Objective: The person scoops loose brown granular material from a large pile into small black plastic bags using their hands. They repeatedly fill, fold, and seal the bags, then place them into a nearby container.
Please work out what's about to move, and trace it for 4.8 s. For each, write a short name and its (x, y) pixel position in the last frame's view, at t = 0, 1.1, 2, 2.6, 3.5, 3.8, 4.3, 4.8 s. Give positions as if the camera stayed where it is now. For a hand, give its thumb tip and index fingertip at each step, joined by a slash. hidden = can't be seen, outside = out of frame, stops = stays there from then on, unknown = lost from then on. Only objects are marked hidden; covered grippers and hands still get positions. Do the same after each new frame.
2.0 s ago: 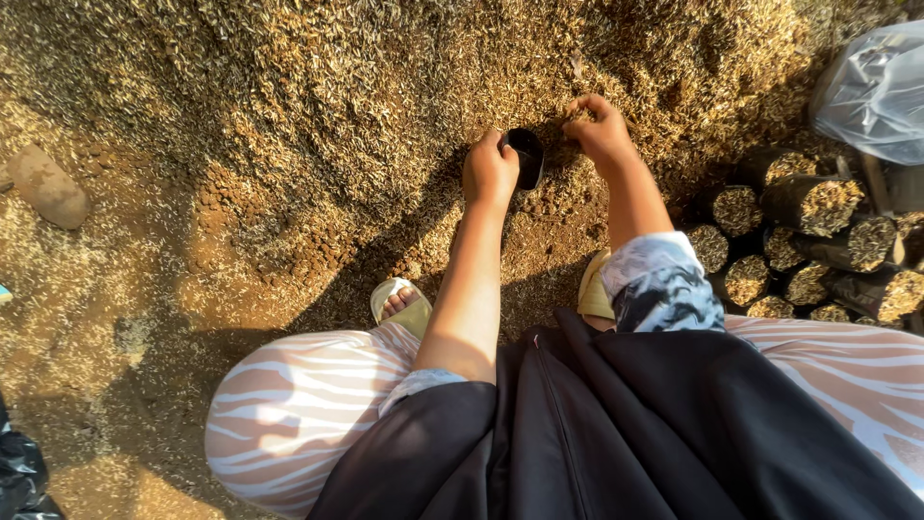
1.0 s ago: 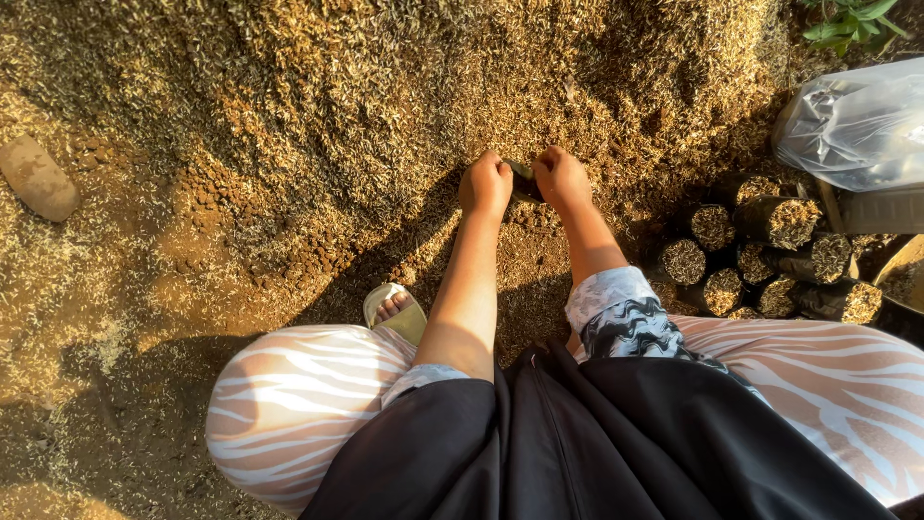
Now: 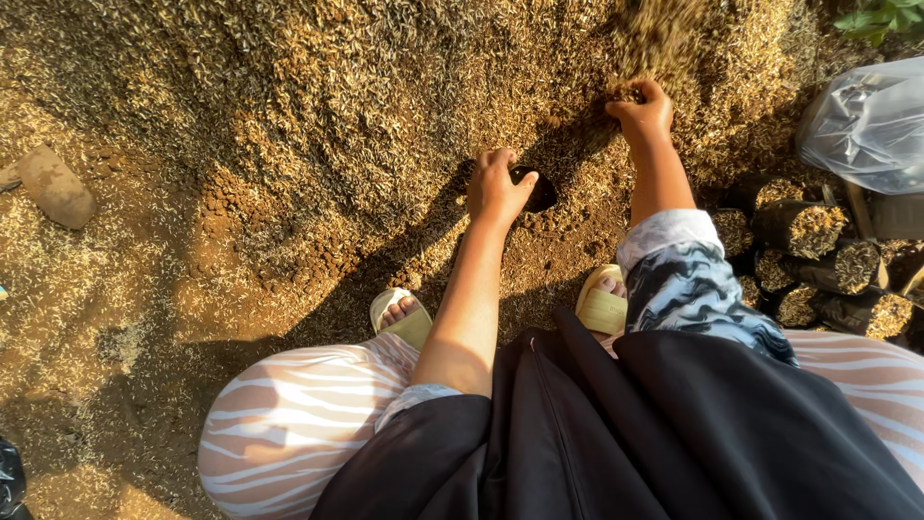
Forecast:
left hand: (533, 178)/(512, 162) (520, 205)/(518, 213) (524, 199)/(504, 198) (509, 185)/(511, 193) (514, 189)/(515, 198) (517, 193)/(516, 200) (524, 170)/(524, 171) (507, 206)/(503, 200)
right hand: (609, 109)/(630, 83) (548, 187)/(553, 174) (572, 168)/(577, 152) (555, 190)/(531, 179) (555, 212)/(523, 195) (545, 221)/(528, 209) (540, 199)/(552, 199) (556, 194)/(557, 176)

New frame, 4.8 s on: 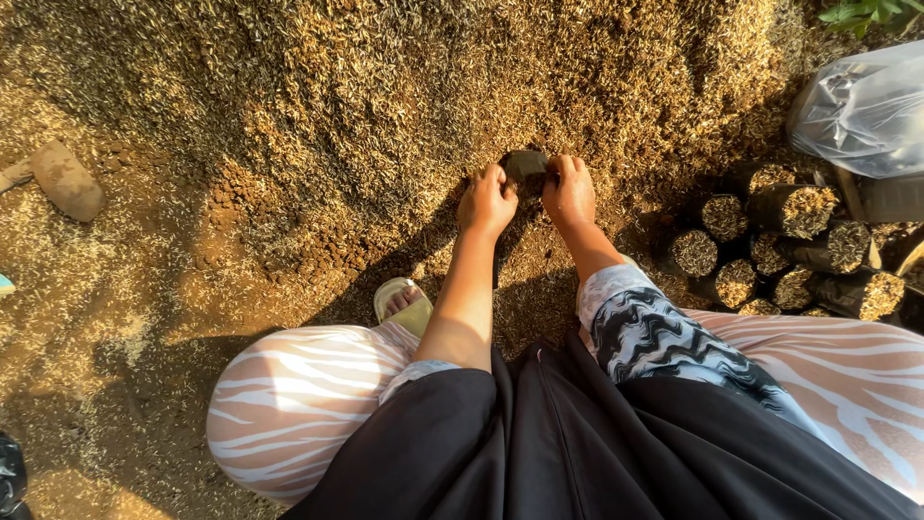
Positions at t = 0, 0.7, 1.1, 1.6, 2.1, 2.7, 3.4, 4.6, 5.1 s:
small black plastic planting bag: (525, 172) (534, 164) (528, 168) (526, 169) (527, 171) (509, 171) (500, 176) (528, 172) (527, 172)
left hand: (506, 194)/(502, 188) (510, 171)/(508, 173) (518, 181)/(509, 187) (514, 185)/(508, 193) (515, 183)/(508, 189) (508, 178)/(508, 192) (512, 189)/(498, 197) (508, 183)/(509, 198) (514, 189)/(508, 205)
right hand: (552, 182)/(553, 164) (505, 199)/(513, 163) (545, 170)/(557, 166) (551, 197)/(559, 164) (548, 161)/(545, 152) (522, 162)/(507, 153) (502, 137)/(492, 114) (532, 207)/(517, 177) (523, 186)/(549, 177)

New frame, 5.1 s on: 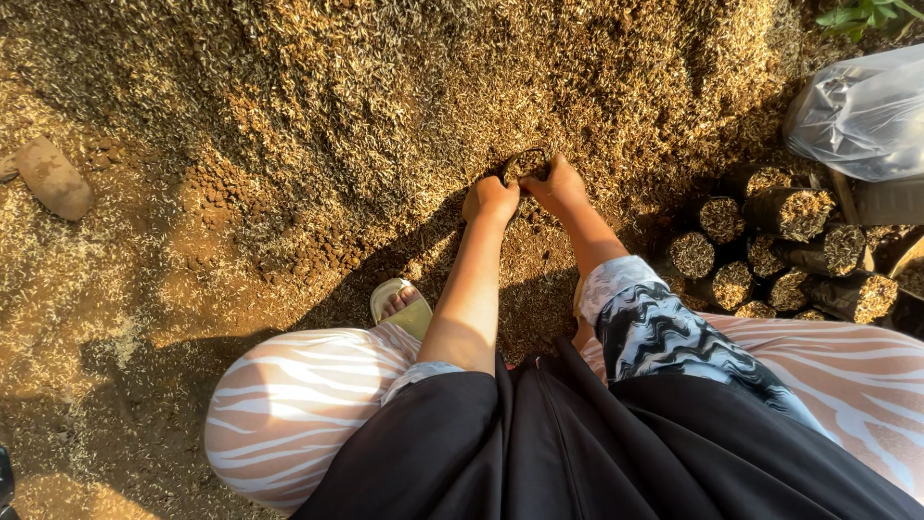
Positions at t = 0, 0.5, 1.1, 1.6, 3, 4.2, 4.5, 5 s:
small black plastic planting bag: (525, 169) (505, 173) (517, 176) (521, 178) (527, 180) (521, 176) stops
left hand: (513, 187)/(506, 203) (491, 185)/(501, 192) (511, 183)/(501, 199) (498, 171)/(502, 188) (505, 180)/(505, 188) stops
right hand: (521, 183)/(547, 174) (503, 138)/(517, 94) (521, 133)/(527, 121) (548, 168)/(532, 164) (553, 192)/(552, 176) (541, 174)/(525, 166) (560, 117)/(576, 76) (520, 127)/(518, 108)

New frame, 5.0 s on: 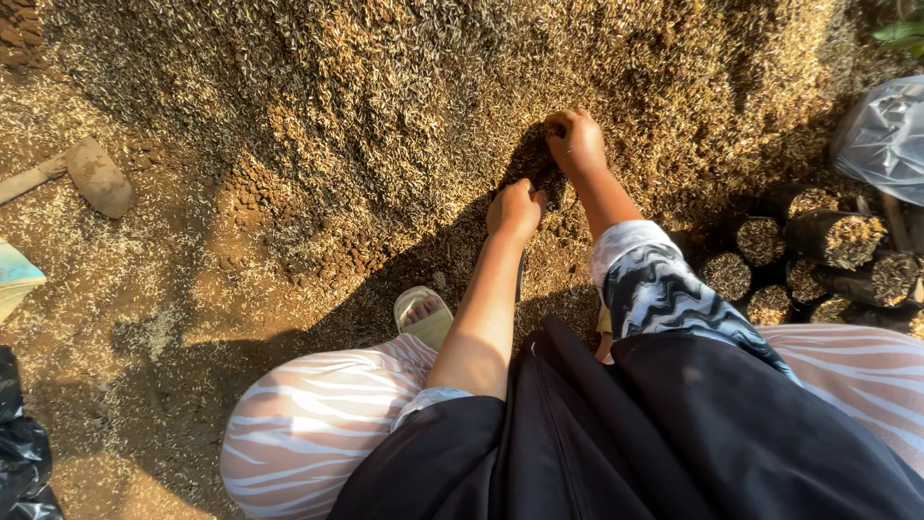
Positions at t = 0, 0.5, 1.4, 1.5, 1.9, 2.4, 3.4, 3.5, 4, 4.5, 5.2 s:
small black plastic planting bag: (546, 189) (550, 193) (557, 191) (556, 193) (555, 190) (555, 188) (551, 190) (553, 191) (554, 195) (545, 198) (608, 142)
left hand: (539, 196)/(531, 204) (521, 186)/(533, 206) (542, 191)/(534, 180) (548, 184)/(539, 177) (545, 182)/(542, 185) (546, 196)/(531, 211) (536, 193)/(530, 209) (534, 195)/(530, 208) (536, 196)/(529, 208) (529, 199)/(530, 203) (593, 145)/(586, 158)
right hand: (550, 140)/(550, 121) (572, 188)/(553, 174) (575, 194)/(576, 177) (567, 181)/(575, 168) (557, 178)/(569, 171) (553, 195)/(577, 185) (573, 182)/(577, 179) (578, 185)/(582, 178) (588, 187)/(588, 182) (557, 194)/(546, 181) (590, 175)/(609, 119)

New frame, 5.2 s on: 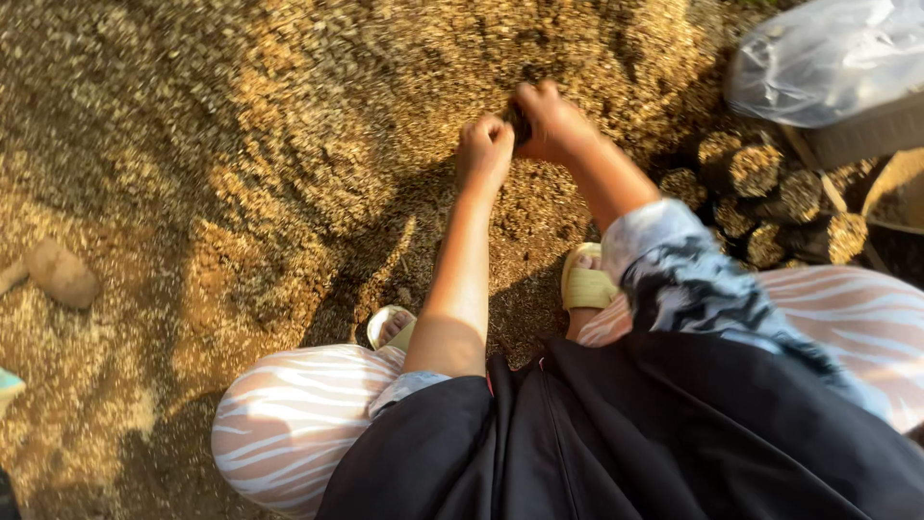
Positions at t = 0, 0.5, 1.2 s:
small black plastic planting bag: (521, 120) (667, 224) (830, 341)
left hand: (508, 126)/(506, 140) (800, 109)/(786, 104) (820, 180)/(782, 189)

